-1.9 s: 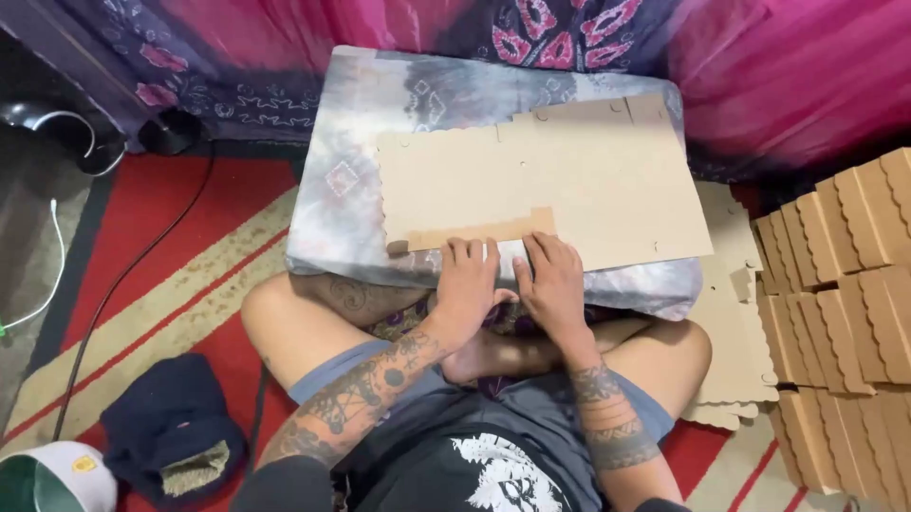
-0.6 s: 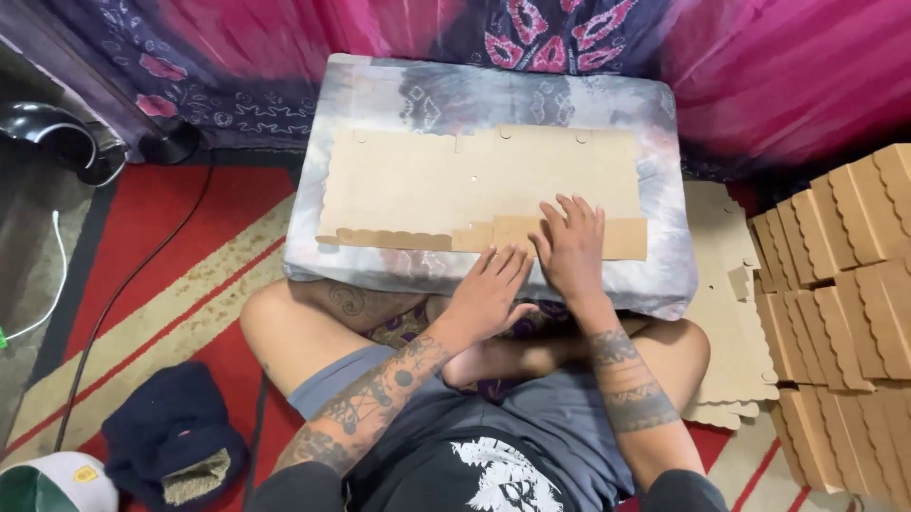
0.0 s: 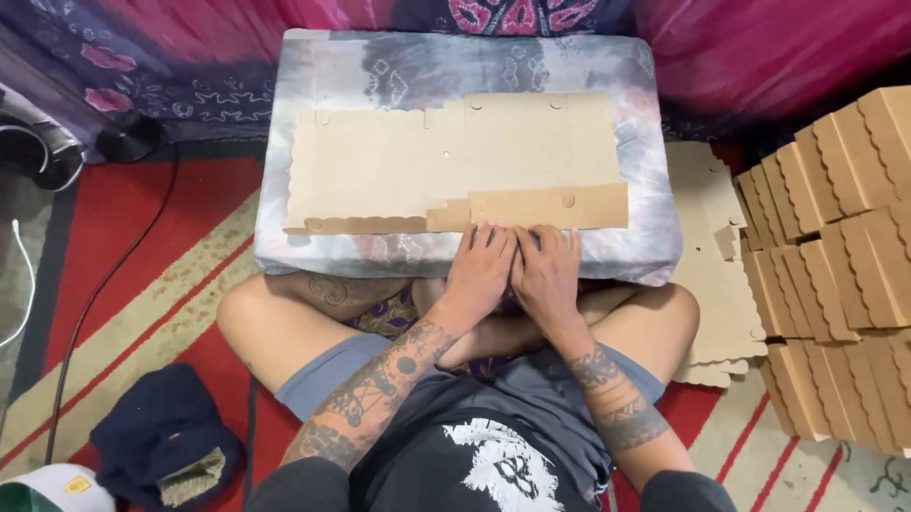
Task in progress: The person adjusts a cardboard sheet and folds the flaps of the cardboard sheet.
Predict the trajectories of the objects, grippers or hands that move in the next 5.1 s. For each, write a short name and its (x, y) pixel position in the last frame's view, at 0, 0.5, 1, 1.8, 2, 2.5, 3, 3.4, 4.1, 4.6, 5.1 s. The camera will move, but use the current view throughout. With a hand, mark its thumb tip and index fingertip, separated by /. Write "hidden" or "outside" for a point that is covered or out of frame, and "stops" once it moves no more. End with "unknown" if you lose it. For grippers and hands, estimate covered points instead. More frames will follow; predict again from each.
flat die-cut cardboard box sheet: (455, 165) (453, 167) (445, 168) (428, 170) (427, 169) (434, 168) (486, 174) (485, 179) (445, 185) stops
left hand: (510, 257)/(514, 228) (526, 284)/(519, 231) (533, 290)/(539, 227) (544, 289)/(554, 231) (549, 287)/(553, 228) (412, 281)/(399, 229) (502, 298)/(498, 236) (501, 286)/(514, 233) (528, 263)/(536, 212) (534, 242)/(529, 201) (504, 208)/(515, 176)
right hand: (516, 249)/(516, 228) (530, 259)/(543, 233) (541, 251)/(558, 229) (566, 244)/(576, 228) (562, 241)/(570, 225) (549, 233)/(577, 227) (494, 231)/(521, 201) (590, 184)/(625, 154) (549, 190)/(585, 165) (542, 186)/(580, 163) (486, 244)/(512, 207)

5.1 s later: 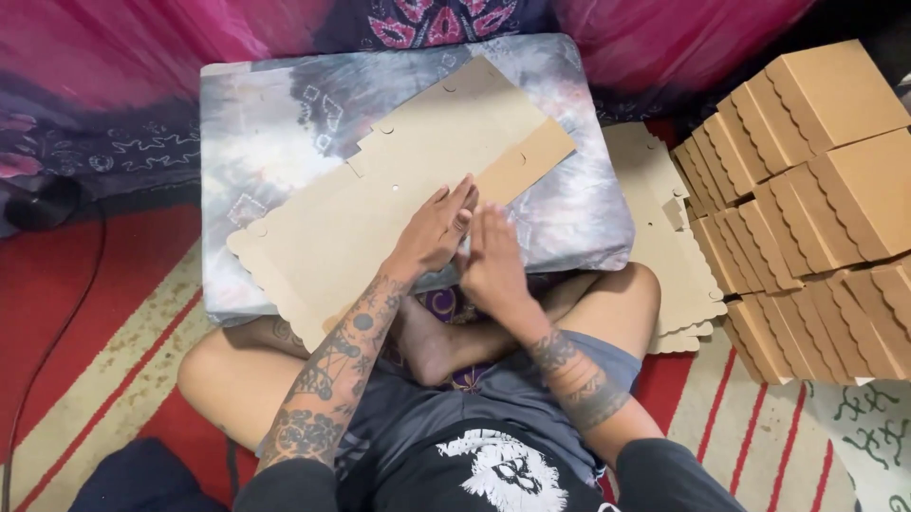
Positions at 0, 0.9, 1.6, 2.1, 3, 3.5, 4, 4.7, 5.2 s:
flat die-cut cardboard box sheet: (404, 196) (405, 196) (403, 194) (406, 191) (413, 184) (416, 184) (417, 178) (419, 171) (415, 180)
left hand: (469, 212)/(472, 178) (453, 201)/(460, 170) (470, 201)/(461, 172) (473, 196)/(466, 169) (459, 225)/(465, 200) (463, 222)/(466, 199) (452, 250)/(468, 194) (458, 216)/(470, 189) (442, 225)/(435, 198)
right hand: (455, 250)/(475, 209) (418, 289)/(453, 238) (502, 169)/(546, 137) (482, 195)/(531, 137) (479, 194)/(492, 160) (480, 189)/(495, 164) (475, 184)/(494, 158) (460, 212)/(484, 164) (459, 216)/(488, 171)

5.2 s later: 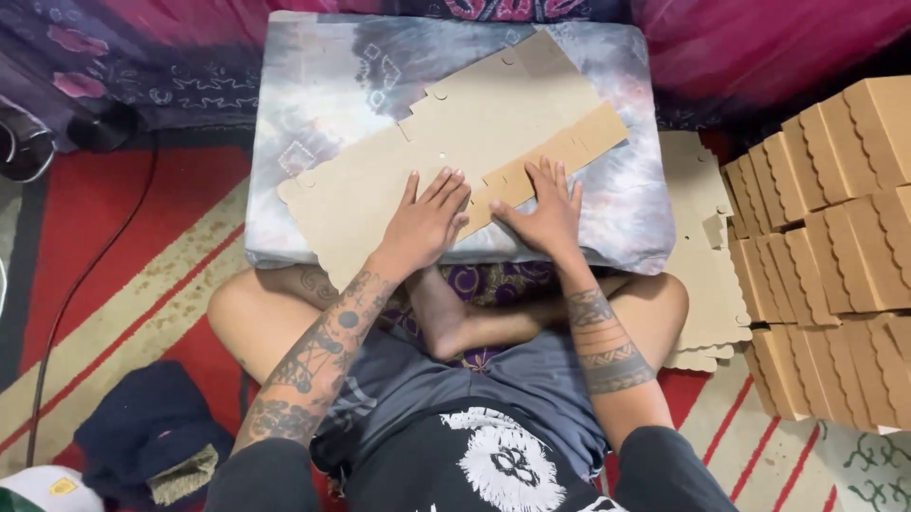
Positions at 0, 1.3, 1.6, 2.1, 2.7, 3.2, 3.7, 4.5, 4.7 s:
flat die-cut cardboard box sheet: (451, 165) (463, 155) (460, 154) (472, 152) (476, 150) (502, 148) (510, 150) (503, 144) (501, 143)
left hand: (471, 215)/(469, 187) (473, 203)/(473, 177) (472, 202)/(471, 177) (471, 197)/(474, 175) (406, 251)/(386, 207) (398, 183)/(356, 139) (439, 214)/(392, 182) (431, 188)/(390, 155) (464, 194)/(405, 152)
right hand: (490, 208)/(526, 167) (476, 223)/(526, 171) (474, 222)/(523, 170) (474, 222)/(521, 174) (475, 216)/(524, 176) (506, 222)/(534, 203) (489, 208)/(524, 174) (485, 191)/(527, 159) (481, 189)/(524, 158)

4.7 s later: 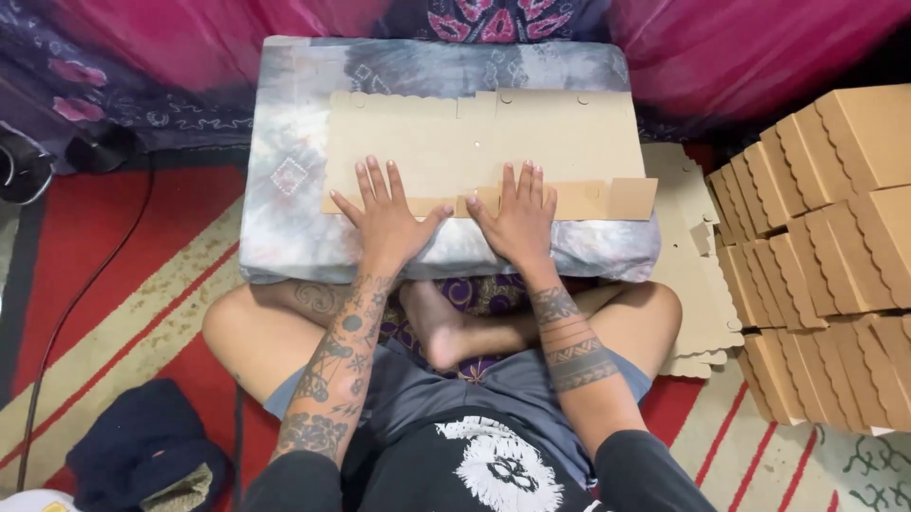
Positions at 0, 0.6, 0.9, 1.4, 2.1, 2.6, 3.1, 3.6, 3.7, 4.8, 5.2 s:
flat die-cut cardboard box sheet: (484, 155) (484, 151) (485, 152) (453, 165) (444, 164) (437, 161) (610, 49) (540, 120) (537, 124) stops
left hand: (449, 204)/(392, 165) (452, 204)/(391, 161) (453, 203)/(392, 162) (410, 207)/(360, 159) (552, 264)/(536, 213) (548, 269)/(533, 214) (528, 255)/(502, 198) (437, 186)/(431, 202) (420, 181)/(397, 179) (498, 269)/(473, 191) (478, 258)/(474, 187)
right hand: (466, 199)/(507, 169) (457, 200)/(506, 164) (460, 203)/(502, 165) (554, 216)/(581, 185) (567, 187)/(630, 159) (578, 207)/(568, 171) (633, 193)/(653, 189) (509, 257)/(506, 254) (541, 261)/(553, 245) (495, 235)/(492, 203) (480, 258)/(503, 203)

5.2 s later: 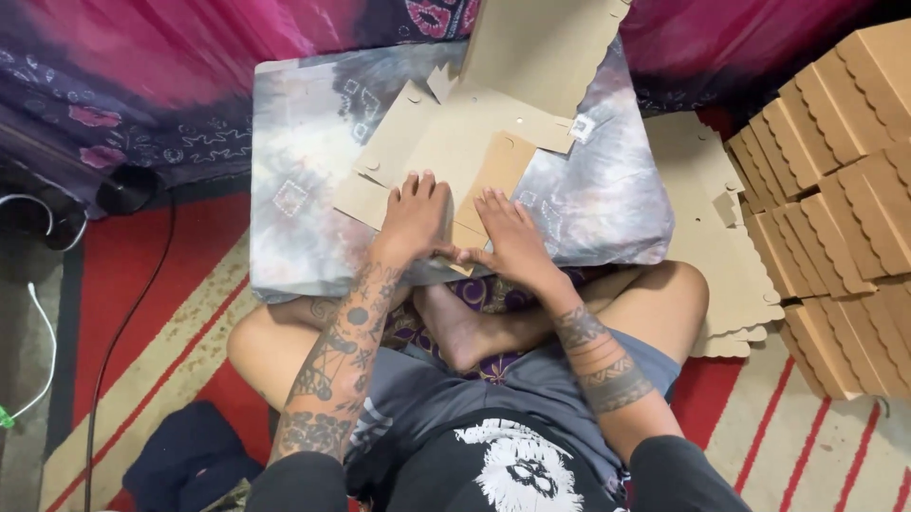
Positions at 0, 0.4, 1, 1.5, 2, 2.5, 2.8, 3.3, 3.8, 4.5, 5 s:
flat die-cut cardboard box sheet: (498, 121) (490, 120) (485, 121) (491, 124) (487, 123) (481, 129) (471, 138) (461, 149) (454, 157) (450, 164) (443, 177)
left hand: (457, 258)/(446, 189) (460, 262)/(459, 186) (494, 230)/(485, 195) (501, 234)/(501, 203) (509, 226)/(508, 203) (512, 217)/(495, 205) (498, 227)/(493, 198) (508, 221)/(493, 194) (503, 229)/(493, 199) (524, 218)/(509, 187) (509, 231)/(500, 206)
right hand: (457, 258)/(476, 201) (456, 256)/(484, 191) (504, 205)/(493, 181) (515, 199)/(517, 178) (513, 189)/(512, 180) (541, 179)/(544, 157) (537, 181)/(533, 167) (541, 185)/(542, 156) (513, 198)/(499, 196) (543, 190)/(547, 161) (526, 194)/(518, 186)

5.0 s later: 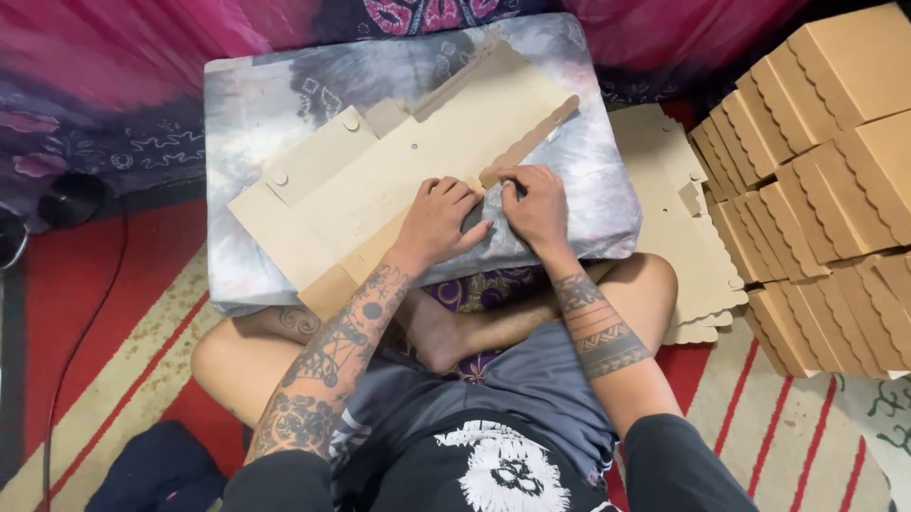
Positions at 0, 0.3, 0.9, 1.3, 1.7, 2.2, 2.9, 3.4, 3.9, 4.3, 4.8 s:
flat die-cut cardboard box sheet: (420, 171) (415, 172) (382, 193) (380, 196) (378, 196) (340, 192) (340, 192) (341, 190) (338, 191) (339, 190) (336, 198)
left hand: (489, 223)/(479, 199) (495, 231)/(487, 195) (482, 236)/(468, 205) (501, 226)/(487, 192) (526, 208)/(505, 178) (489, 263)/(482, 215) (509, 230)/(496, 206) (505, 231)/(496, 204) (503, 229)/(496, 201) (506, 228)/(501, 197) (508, 226)/(499, 204)
right hand: (505, 185)/(496, 178) (502, 189)/(494, 181) (522, 184)/(542, 144) (529, 187)/(554, 144) (539, 185)/(555, 143) (540, 178)/(537, 157) (533, 185)/(519, 174) (528, 183)/(516, 175) (525, 185)/(514, 168) (504, 186)/(507, 166) (520, 200)/(521, 184)

